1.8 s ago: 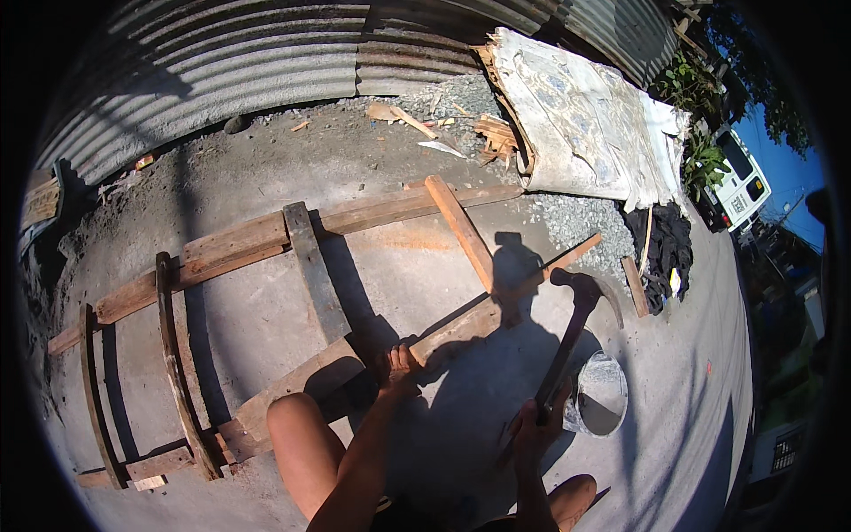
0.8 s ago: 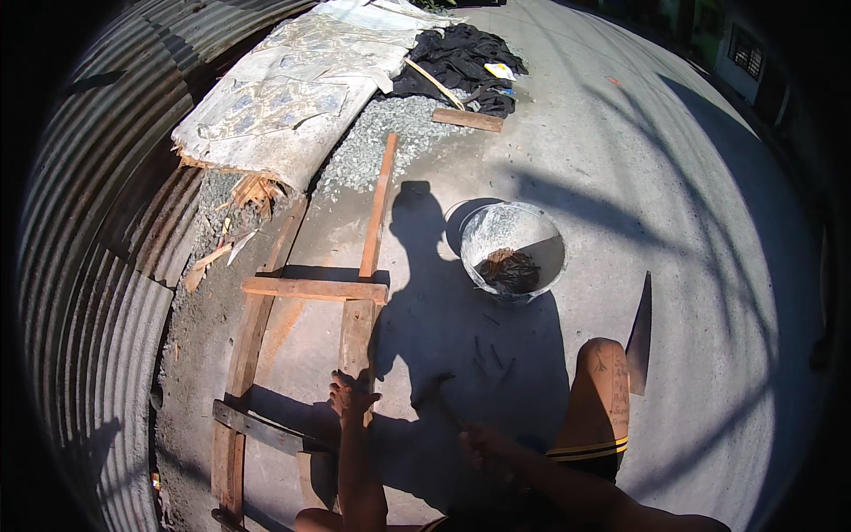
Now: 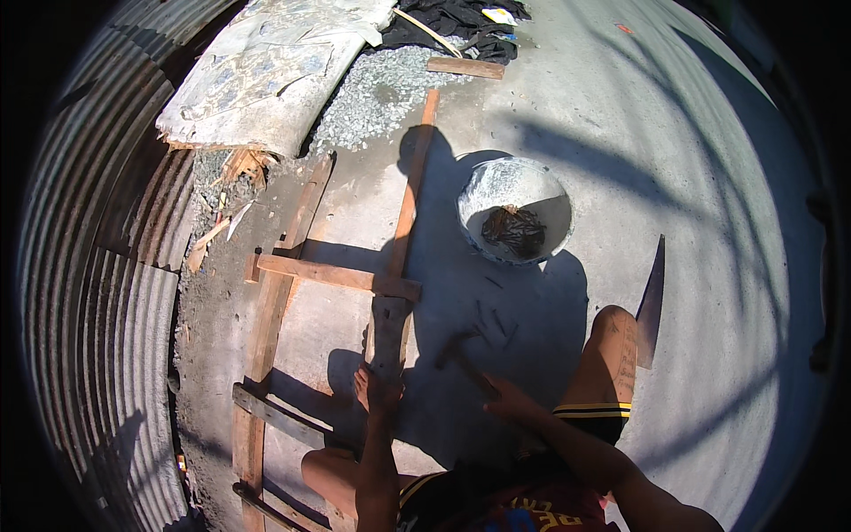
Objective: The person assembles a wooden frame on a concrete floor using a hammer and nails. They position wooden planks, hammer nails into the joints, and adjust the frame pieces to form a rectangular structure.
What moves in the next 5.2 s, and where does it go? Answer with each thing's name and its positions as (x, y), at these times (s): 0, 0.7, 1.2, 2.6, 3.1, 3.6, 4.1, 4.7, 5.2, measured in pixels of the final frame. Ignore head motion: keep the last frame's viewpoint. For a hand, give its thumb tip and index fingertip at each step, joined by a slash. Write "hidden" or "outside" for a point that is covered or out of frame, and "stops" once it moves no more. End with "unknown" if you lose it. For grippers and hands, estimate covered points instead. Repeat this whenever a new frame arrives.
claw hammer: (472, 372) (464, 350) (432, 306) (506, 361) stops
short wide wooden plank: (332, 463) (332, 463) (332, 463) (335, 485) (233, 402) (275, 314) stops
left hand: (401, 381)/(361, 362) (359, 384)/(371, 389) (343, 394)/(323, 402) (362, 438)/(347, 431) (249, 419)/(212, 401) (278, 329)/(256, 308) (268, 361)/(245, 343) stops
right hand: (481, 404)/(480, 372) (533, 372)/(522, 344) (432, 256)/(422, 246) (517, 322)/(515, 313) (512, 319)/(518, 316) (539, 324)/(539, 321) (433, 327)/(438, 327) (278, 272)/(281, 271) (288, 272)/(288, 271)

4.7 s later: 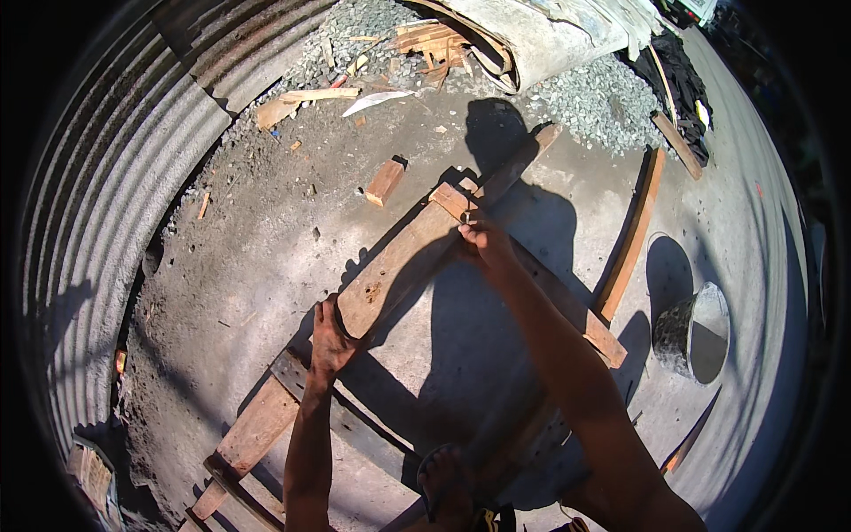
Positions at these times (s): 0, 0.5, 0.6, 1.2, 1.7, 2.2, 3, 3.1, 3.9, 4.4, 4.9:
claw hammer: (616, 437) (616, 437) (616, 437) (616, 437) (616, 437) (616, 437) (606, 431) (608, 436) (515, 310) (519, 373) (530, 297)
short wide wooden plank: (396, 270) (393, 271) (396, 271) (392, 268) (391, 264) (422, 319) stops
long dark nail: (467, 217) (454, 214) (457, 215) (552, 361) (609, 394) (503, 393) (479, 369) (479, 369) (479, 369) (479, 369) hidden
left hand: (368, 334)/(341, 297) (363, 331)/(340, 299) (362, 330)/(339, 299) (366, 346)/(330, 295) (395, 303)/(374, 248) (520, 392)/(516, 374) (437, 368)/(437, 356) (447, 363)/(449, 351) (449, 305)/(450, 299) (472, 281)/(469, 276) (474, 289)/(473, 281)
right hand: (459, 227)/(459, 225) (455, 228)/(452, 225) (456, 227)/(453, 226) (561, 363)/(554, 364) (614, 401)/(610, 399) (535, 407)/(545, 381) (615, 445)/(618, 436) (615, 457)/(619, 452) (517, 365)/(530, 326) (515, 420)/(534, 382) (528, 363)/(543, 321)

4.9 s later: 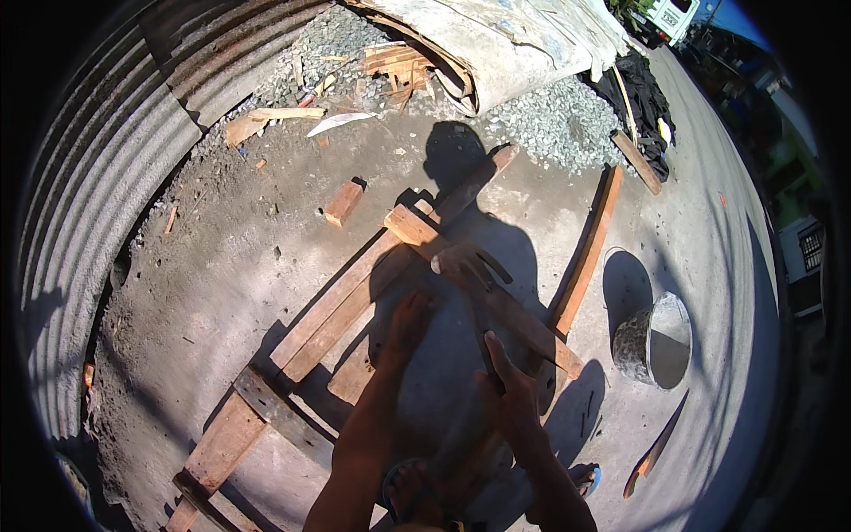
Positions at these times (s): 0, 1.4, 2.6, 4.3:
claw hammer: (479, 313) (673, 292) hidden (533, 379)
long dark nail: hidden hidden (581, 394) (407, 350)
left hand: (430, 307)/(428, 299) (393, 368)/(365, 333) unknown
right hand: (480, 376)/(492, 335) (534, 376)/(574, 341) (580, 401)/(583, 399) (565, 470)/(573, 455)

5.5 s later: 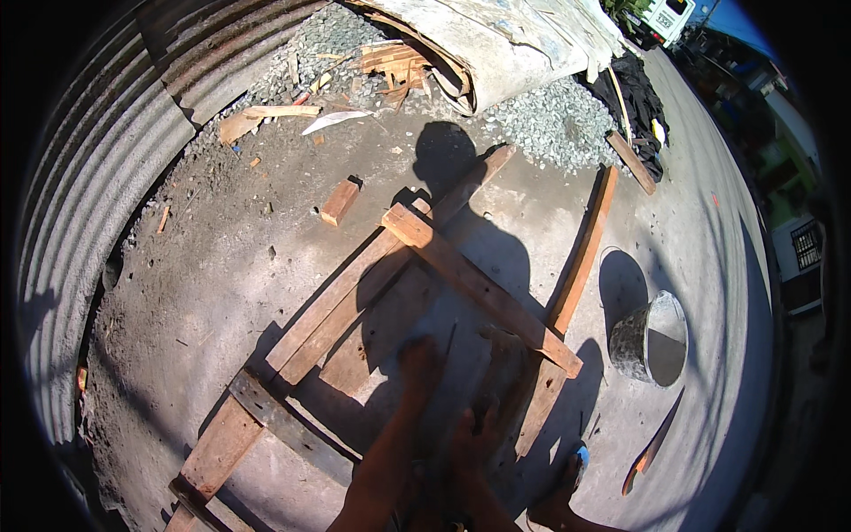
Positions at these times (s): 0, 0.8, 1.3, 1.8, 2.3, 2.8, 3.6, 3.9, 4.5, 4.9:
claw hammer: (489, 379) (467, 360) (533, 384) (446, 352) (451, 358) (465, 352) (408, 355) (433, 334) (401, 367) (519, 380)
long dark nail: (451, 338) (451, 338) (452, 354) (348, 326) hidden hidden (378, 342) (378, 342) (377, 338) hidden
left hand: (442, 360)/(434, 344) (450, 353)/(428, 323) (439, 364)/(441, 359) (371, 337)/(367, 332) (378, 346)/(369, 340) (380, 344)/(376, 337) (385, 346)/(379, 338) (385, 346)/(379, 336) (386, 345)/(381, 338) (349, 380)/(324, 343)
right hand: (460, 414)/(483, 398) (449, 398)/(470, 377) (520, 438)/(529, 413) (444, 407)/(460, 371) (454, 394)/(467, 359) (456, 440)/(483, 390) (429, 416)/(434, 377) (437, 419)/(446, 374) (428, 411)/(428, 371) (511, 438)/(532, 399)

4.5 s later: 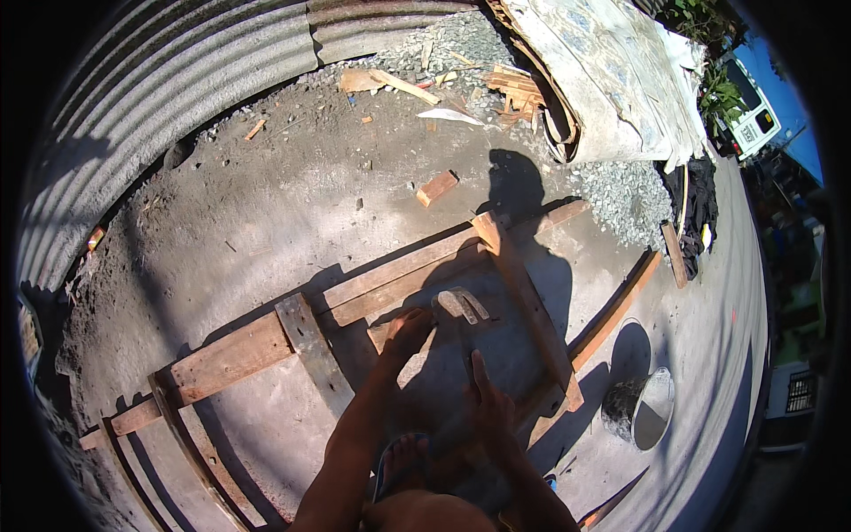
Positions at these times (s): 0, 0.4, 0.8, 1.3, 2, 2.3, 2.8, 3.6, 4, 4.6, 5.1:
claw hammer: (465, 339) (545, 387) (557, 392) (531, 369) (511, 387) (531, 377) (498, 277) (756, 294) (509, 281) (512, 288) (467, 275)
short wide wooden plank: (433, 311) (424, 311) (429, 257) (431, 258) (433, 253) (433, 255) (430, 256) (429, 259) (431, 257) (427, 259) (405, 269)
left hand: (434, 323)/(434, 316) (390, 342)/(384, 300) (390, 303)/(386, 254) (389, 301)/(383, 256) (390, 296)/(382, 252) (392, 293)/(386, 250) (392, 285)/(393, 250) (393, 275)/(393, 255) (393, 275)/(393, 260) (395, 272)/(394, 255) (379, 313)/(368, 273)
right hand: (471, 385)/(489, 349) (522, 434)/(549, 407) (523, 424)/(551, 397) (509, 414)/(537, 384) (493, 423)/(515, 401) (510, 412)/(540, 390) (501, 323)/(521, 291) (685, 323)/(711, 304) (497, 329)/(524, 307) (503, 336)/(532, 308) (465, 338)/(494, 308)

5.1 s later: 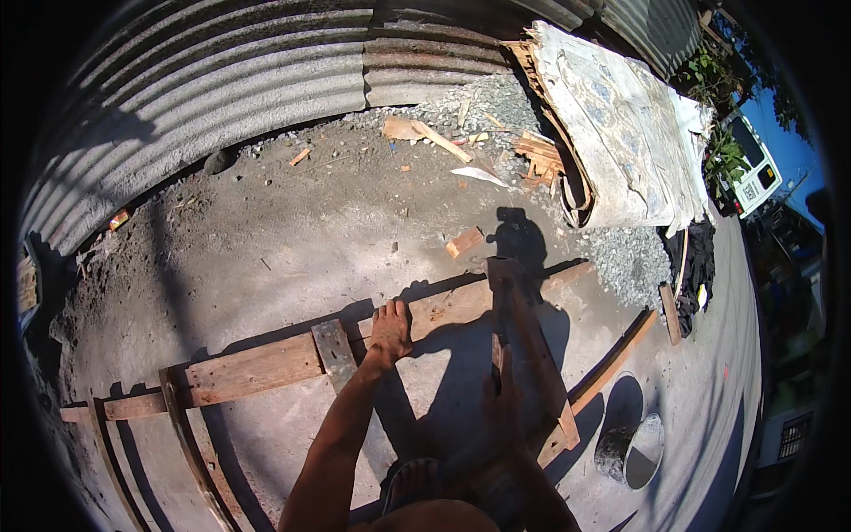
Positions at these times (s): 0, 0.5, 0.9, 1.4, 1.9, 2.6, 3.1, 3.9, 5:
claw hammer: (499, 319) (694, 387) (723, 311) (522, 323) (460, 347) (473, 362) (561, 486) (533, 483) (533, 483)
short wide wooden plank: (433, 311) (436, 308) (432, 313) (435, 312) (427, 314) (437, 308) (453, 298) (440, 306) (440, 306)
left hand: (403, 348)/(398, 311) (401, 338)/(398, 307) (403, 342)/(397, 306) (404, 338)/(391, 306) (404, 345)/(390, 310) (403, 345)/(389, 311) (466, 316)/(457, 286) (443, 486)/(432, 462) (441, 421)/(441, 426)
right hand: (496, 371)/(521, 347) (631, 369)/(618, 360) (635, 372)/(665, 345) (525, 401)/(556, 370) (477, 405)/(493, 375) (456, 422)/(475, 396) outside/(524, 529) (548, 508)/(557, 510) (478, 472)/(479, 459)

